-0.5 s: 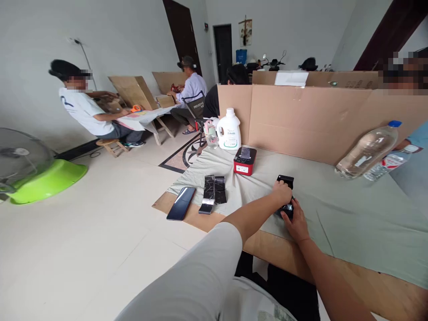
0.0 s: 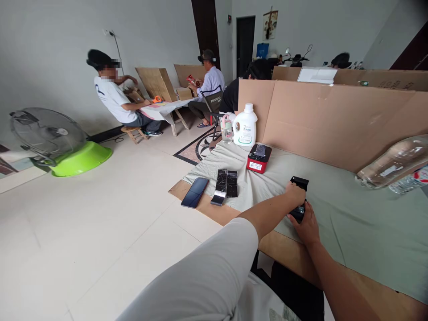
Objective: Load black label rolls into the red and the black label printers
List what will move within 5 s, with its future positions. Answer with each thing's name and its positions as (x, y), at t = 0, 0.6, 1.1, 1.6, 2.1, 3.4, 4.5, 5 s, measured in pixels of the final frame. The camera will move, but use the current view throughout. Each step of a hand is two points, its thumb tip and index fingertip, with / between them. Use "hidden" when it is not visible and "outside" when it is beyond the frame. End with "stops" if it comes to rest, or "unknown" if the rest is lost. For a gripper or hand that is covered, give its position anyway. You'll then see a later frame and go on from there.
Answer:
black label roll with smooth tail: (232, 183) (232, 183) (233, 184) (253, 178) (300, 206) (296, 199) hidden hidden
right hand: (289, 215)/(305, 201) (288, 214)/(305, 201) (289, 214)/(306, 201) (291, 212)/(305, 201) (292, 213)/(298, 205) (299, 211)/(299, 204) (299, 219)/(298, 199) (295, 220)/(299, 199)

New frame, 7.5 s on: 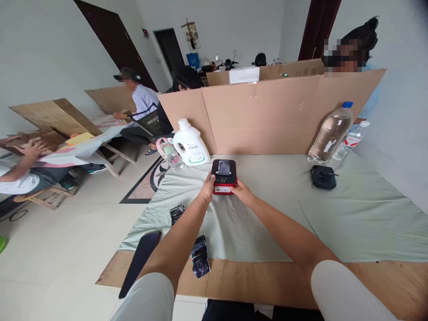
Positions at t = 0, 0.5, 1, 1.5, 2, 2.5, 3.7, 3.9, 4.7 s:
red label printer with black lid: (224, 177) (275, 212) (274, 215) (275, 213) (276, 213) (275, 212) (274, 210) (274, 209) (276, 213)
black label roll with scratched tail: (177, 214) (177, 214) (177, 214) (177, 214) (177, 214) (177, 214) (177, 214) (180, 226) hidden
black label roll with white streak: hidden hidden hidden hidden (274, 221) (273, 212) (205, 227) (190, 222) (190, 222)
left hand: (215, 173)/(217, 170) (262, 212)/(258, 202) (263, 214)/(255, 201) (259, 216)/(264, 201) (262, 215)/(263, 191) (268, 201)/(269, 195) (208, 214)/(208, 209) (199, 210)/(197, 205) unknown

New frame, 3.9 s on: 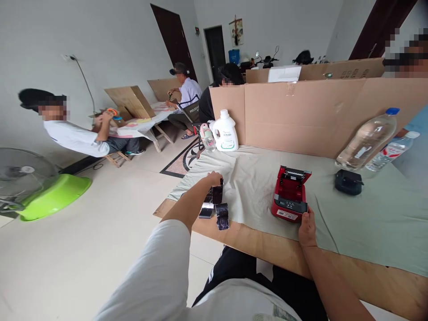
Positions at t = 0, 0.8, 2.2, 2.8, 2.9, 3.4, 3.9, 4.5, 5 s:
red label printer with black lid: (290, 196) (291, 197) (291, 195) (290, 196) (290, 196) (292, 199) (290, 197) (290, 196) (279, 185)
black label roll with scratched tail: (209, 193) hidden (293, 195) (292, 199) (292, 199) (292, 199) hidden hidden hidden
right hand: (306, 213)/(304, 204) (311, 215)/(315, 203) (290, 208)/(289, 200) (294, 213)/(285, 206) (294, 213)/(286, 206) (294, 213)/(285, 207) (290, 210)/(294, 195) (291, 212)/(293, 196) (278, 197)/(290, 182)

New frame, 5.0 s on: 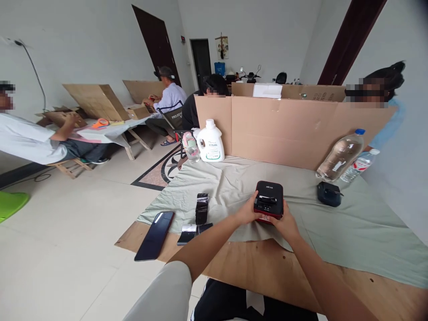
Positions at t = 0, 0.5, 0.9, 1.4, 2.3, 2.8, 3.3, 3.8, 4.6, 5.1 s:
black label printer: (329, 193) (329, 193) (329, 193) (329, 193) (328, 191) (298, 213) (274, 217) stops
red label printer with black lid: (269, 201) (238, 176) (231, 178) stops
left hand: (265, 218)/(257, 190) (237, 185)/(230, 169) (231, 192)/(225, 176) (260, 248)/(264, 231) (258, 248)/(265, 231) (261, 243)/(263, 229) (264, 224)/(266, 210) (262, 219)/(265, 210) (263, 213)/(265, 211) (264, 214)/(264, 212)
right hand: (269, 215)/(280, 197) (241, 185)/(249, 171) (250, 209)/(253, 192) (294, 265)/(293, 241) (318, 193)/(344, 193) (297, 221)/(314, 208) (268, 225)/(282, 218) (273, 235)/(276, 223) (275, 222)/(275, 217) (274, 224)/(275, 210)

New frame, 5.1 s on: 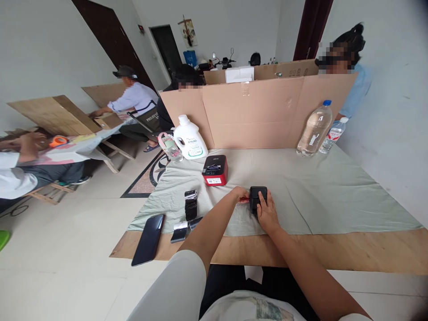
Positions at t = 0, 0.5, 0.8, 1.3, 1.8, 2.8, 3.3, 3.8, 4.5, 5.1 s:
black label roll with crumpled tail: (194, 224) (194, 224) (194, 224) (194, 224) (194, 224) (194, 224) (194, 224) (194, 224) (262, 194) (262, 192)
black label roll with smooth tail: hidden hidden hidden hidden hidden (254, 195) (197, 217) (205, 210) stops
left hand: (251, 197)/(250, 196) (251, 197)/(251, 194) (260, 200)/(263, 186) (259, 185)/(262, 184) (261, 197)/(262, 192) (250, 189)/(251, 183) (203, 205)/(204, 197) (193, 234)/(196, 226) (258, 194)/(259, 188) (256, 196)/(258, 192)
right hand: (259, 204)/(259, 192) (260, 202)/(267, 195) (260, 204)/(268, 196) (261, 205)/(267, 196) (260, 206)/(267, 195) (252, 214)/(267, 194) (252, 212)/(267, 194) (254, 211)/(267, 194) (258, 209)/(261, 200) (263, 207)/(261, 200)

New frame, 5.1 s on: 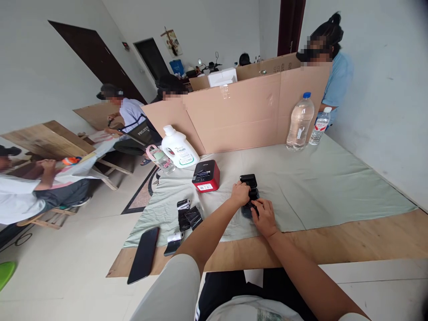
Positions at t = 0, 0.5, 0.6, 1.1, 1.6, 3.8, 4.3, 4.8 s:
black label printer: (249, 195) (250, 196) (250, 196) (251, 201) (250, 200) (300, 166) stops
red label printer with black lid: (206, 176) (206, 176) (206, 176) (206, 176) (206, 176) (206, 176) (248, 189) (253, 196)
left hand: (248, 198)/(250, 193) (243, 179)/(244, 173) (244, 180)/(245, 173) (250, 203)/(251, 195) (251, 206)/(251, 196) (196, 174)/(200, 174) (238, 195)/(236, 185) (244, 202)/(242, 193)
right hand: (254, 208)/(251, 201) (257, 208)/(252, 204) (257, 208)/(252, 204) (256, 208)/(252, 200) (255, 209)/(253, 195) (207, 182)/(212, 171) (254, 197)/(256, 184) (265, 197)/(265, 188)

